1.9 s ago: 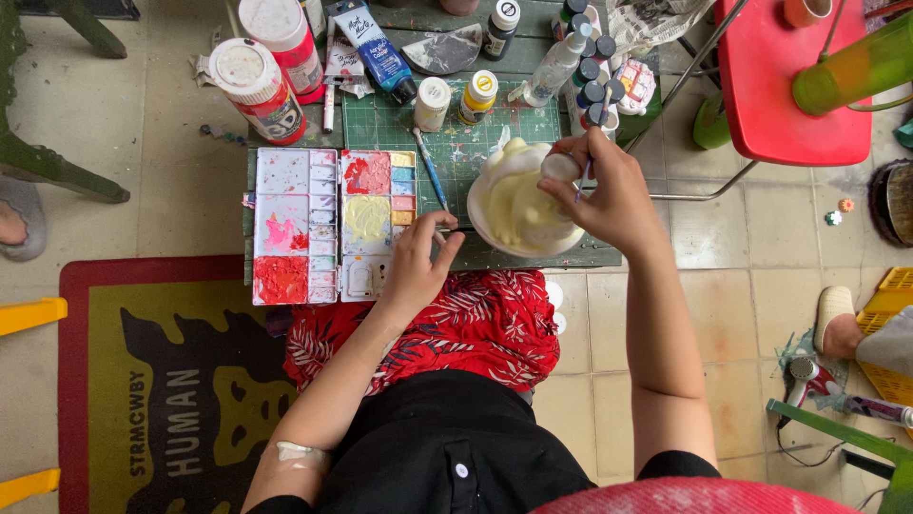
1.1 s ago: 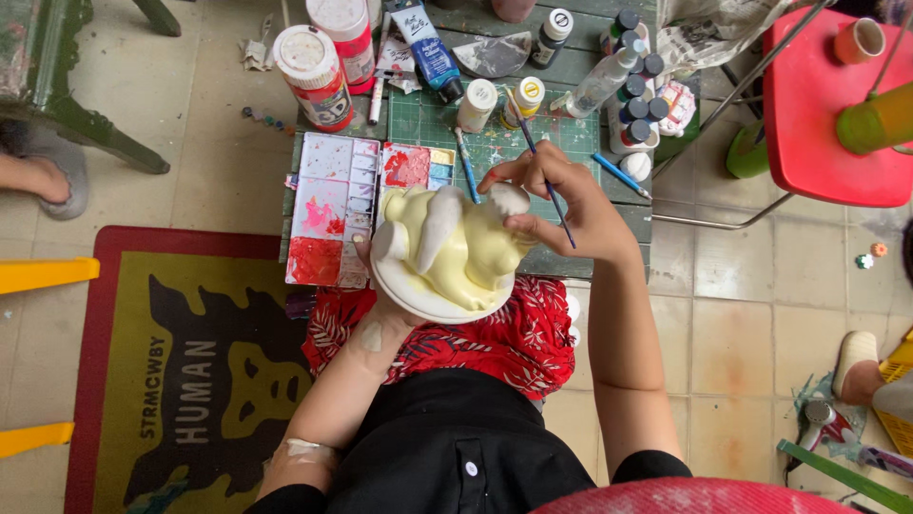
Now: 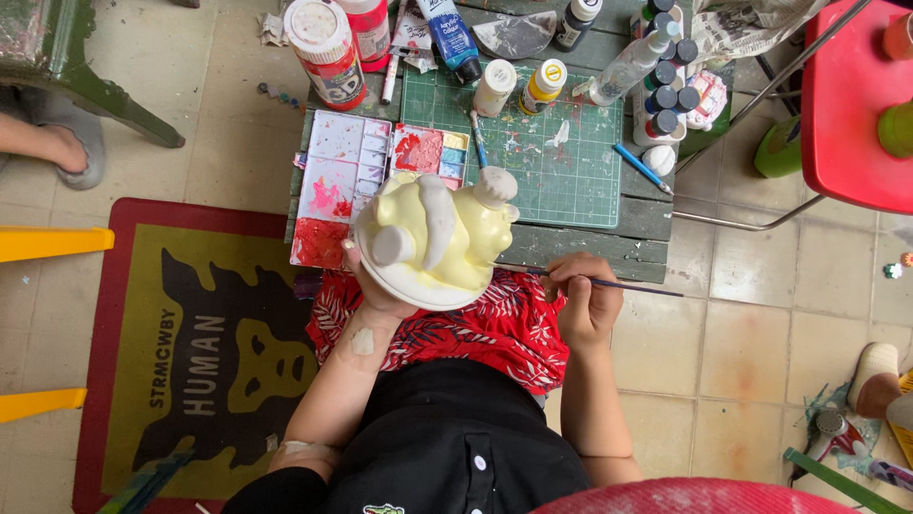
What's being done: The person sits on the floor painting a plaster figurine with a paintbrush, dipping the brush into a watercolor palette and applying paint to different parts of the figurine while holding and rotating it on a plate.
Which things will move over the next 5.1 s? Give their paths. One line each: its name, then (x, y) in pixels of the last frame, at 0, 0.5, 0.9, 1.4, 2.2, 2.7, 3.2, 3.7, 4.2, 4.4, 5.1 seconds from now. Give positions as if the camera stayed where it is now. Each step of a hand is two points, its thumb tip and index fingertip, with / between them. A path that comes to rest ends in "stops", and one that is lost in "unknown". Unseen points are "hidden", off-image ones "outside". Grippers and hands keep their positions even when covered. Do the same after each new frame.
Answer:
yellow and white plaster figurine: (432, 238) (430, 236) (434, 239) (436, 244) (425, 233) (429, 239) (407, 229) (255, 217) (286, 219) (285, 220) (294, 216)
thin dark blue paintbrush: (588, 280) (580, 278) (576, 274) (608, 265) (521, 332) (575, 306) (531, 318) (449, 212) (449, 206) (454, 195) (460, 194)
left hand: (341, 241)/(405, 200) (342, 243)/(406, 201) (343, 241)/(406, 200) (349, 248)/(409, 208) (339, 249)/(389, 204) (344, 253)/(396, 206) (322, 241)/(377, 192) (151, 295)/(184, 198) (183, 284)/(217, 190) (182, 283)/(221, 188) (191, 278)/(231, 185)
right hand: (581, 271)/(564, 272) (567, 268)/(550, 272) (563, 266)/(547, 270) (604, 260)/(585, 257) (511, 314)/(503, 307) (565, 292)/(548, 282) (522, 302)/(514, 295) (449, 213)/(451, 211) (447, 206)/(446, 204) (448, 195)/(448, 194) (464, 193)/(458, 192)

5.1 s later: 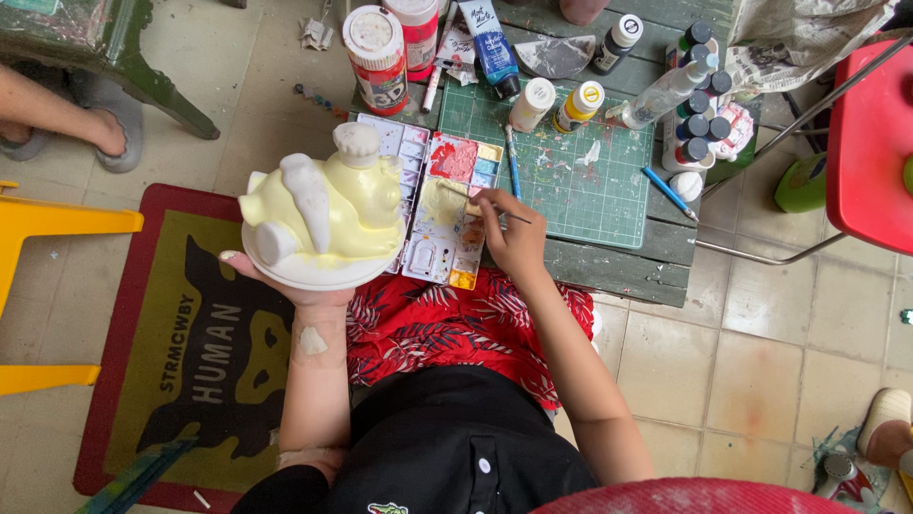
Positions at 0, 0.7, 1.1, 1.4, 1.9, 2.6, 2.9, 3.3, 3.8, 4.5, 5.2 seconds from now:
yellow and white plaster figurine: (322, 211) (338, 209) (364, 212) (399, 224) (420, 231) (428, 233) (423, 230) hidden hidden (417, 234) (418, 228)
thin dark blue paintbrush: (484, 203) (514, 228) (538, 213) (549, 264) (560, 251) (540, 295) (530, 316) (527, 315) (538, 321) (508, 309) (516, 309)
left hand: (221, 262)/(266, 176) (237, 250)/(282, 175) (265, 244)/(320, 181) (303, 242)/(363, 191) (327, 240)/(382, 192) (330, 240)/(396, 196) (326, 237)/(390, 193) unknown
right hand: (487, 202)/(482, 201) (508, 217)/(499, 220) (543, 219)/(540, 215) (532, 256)/(534, 255) (539, 240)/(536, 242) (534, 284)/(523, 274) (517, 299)/(503, 295) (511, 300)/(499, 300) (520, 303)/(501, 303) (499, 300)/(487, 297) (507, 295)/(494, 290)

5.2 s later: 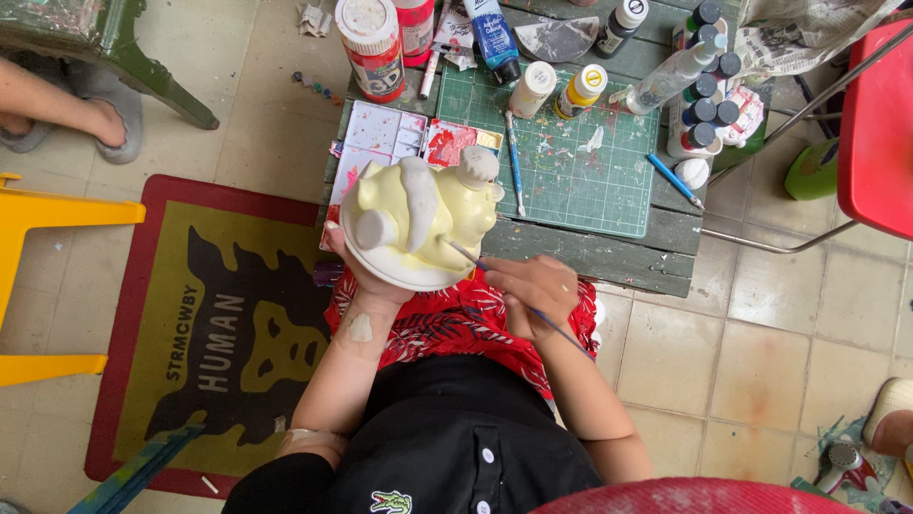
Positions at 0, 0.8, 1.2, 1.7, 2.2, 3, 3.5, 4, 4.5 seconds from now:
yellow and white plaster figurine: (419, 218) (419, 216) (418, 218) (420, 226) (412, 223) (299, 201) (305, 202) (370, 206) (397, 215)
thin dark blue paintbrush: (519, 300) (514, 304) (531, 285) (545, 256) (591, 248) (477, 217) (484, 213) (545, 222) (522, 255)
left hand: (322, 226)/(382, 179) (326, 226)/(385, 182) (323, 227)/(379, 181) (327, 232)/(380, 184) (313, 228)/(369, 177) (196, 253)/(231, 167) (200, 251)/(240, 169) (265, 227)/(324, 164) (299, 231)/(366, 178)
right hand: (510, 286)/(497, 280) (502, 286)/(490, 281) (511, 275)/(500, 273) (530, 244)/(510, 245) (588, 239)/(587, 231) (479, 222)/(479, 219) (482, 210)/(483, 210) (561, 223)/(562, 220) (528, 251)/(524, 250)

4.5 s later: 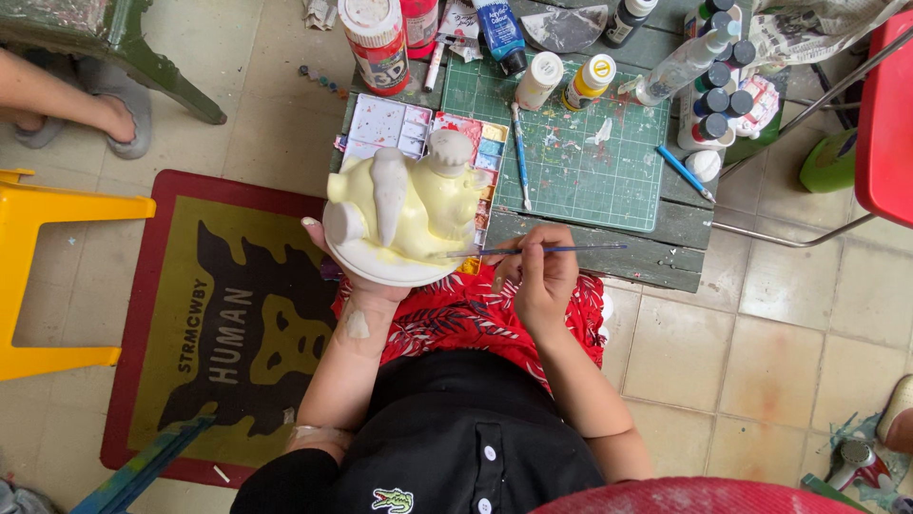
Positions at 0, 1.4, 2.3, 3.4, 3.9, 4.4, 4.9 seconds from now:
thin dark blue paintbrush: (528, 250) (552, 274) (552, 284) (525, 285) (544, 275) (555, 282) (585, 262)
left hand: (304, 226)/(371, 173) (307, 219)/(375, 171) (294, 227)/(358, 171) (299, 226)/(358, 170) (324, 216)/(387, 175) (312, 218)/(377, 169) (313, 217)/(375, 169)
right hand: (533, 246)/(530, 245) (552, 270)/(546, 265) (542, 277)/(535, 273) (523, 283)/(511, 279) (534, 264)/(521, 267) (546, 274)/(533, 271) (592, 261)/(580, 251)

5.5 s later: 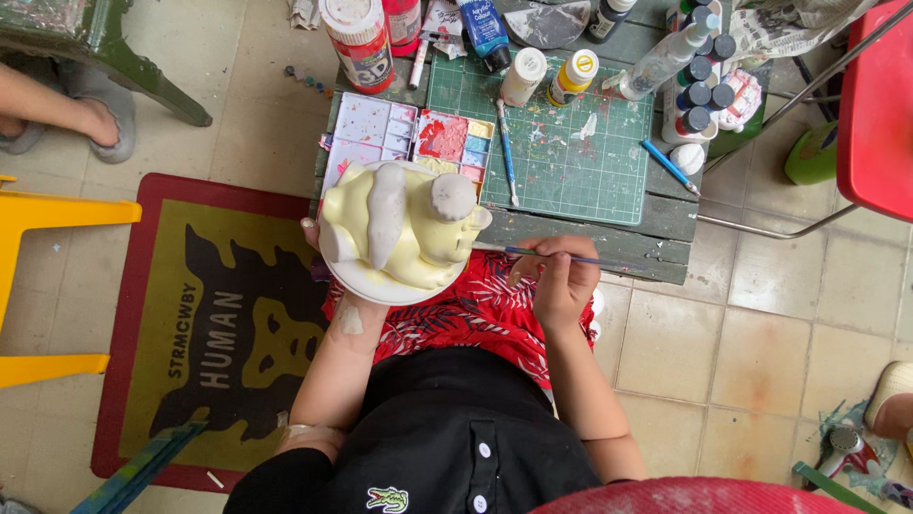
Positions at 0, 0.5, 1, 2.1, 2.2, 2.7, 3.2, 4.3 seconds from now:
yellow and white plaster figurine: (399, 230) (396, 231) (396, 231) (392, 228) (392, 229) (386, 222) (318, 213) (325, 209)
thin dark blue paintbrush: (556, 257) (544, 298) (562, 292) (545, 319) (537, 312) (561, 249) (553, 229) (545, 228)
left hand: (294, 222)/(352, 172) (292, 224)/(347, 176) (294, 221)/(348, 176) (298, 216)/(346, 179) (299, 214)/(347, 177) (292, 214)/(339, 178) (221, 230)/(266, 179) (229, 226)/(274, 163)
right hand: (562, 254)/(552, 248) (533, 289)/(534, 277) (560, 287)/(539, 278) (545, 315)/(531, 301) (523, 295)/(516, 292) (585, 242)/(566, 243) (542, 220)/(531, 220) (540, 220)/(530, 218)

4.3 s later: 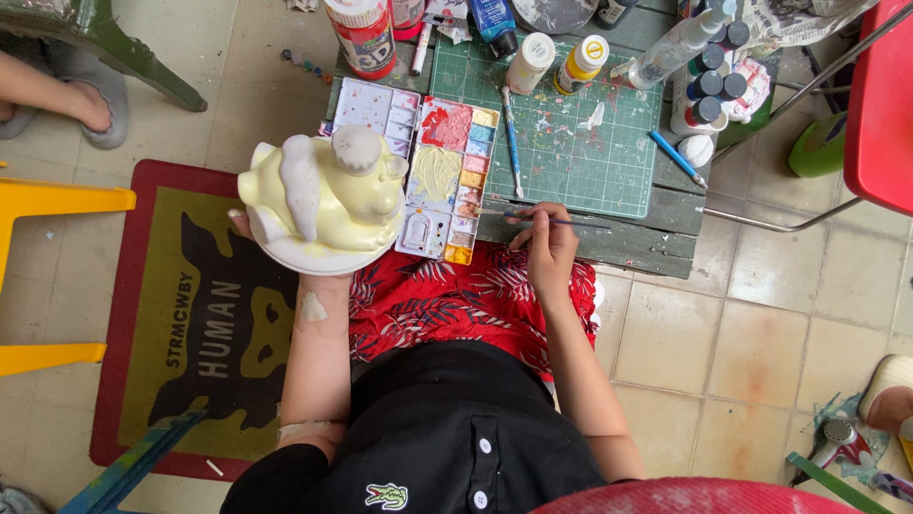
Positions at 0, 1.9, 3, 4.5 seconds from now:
yellow and white plaster figurine: (324, 198) (321, 214) (341, 201) (549, 199)
thin dark blue paintbrush: (548, 220) hidden (491, 185) (656, 226)
left hand: (226, 216)/(272, 151) (216, 232)/(263, 161) (236, 215)/(292, 145) (509, 123)/(556, 138)
right hand: (542, 211)/(532, 209) outside (490, 195)/(490, 189) (600, 220)/(643, 225)

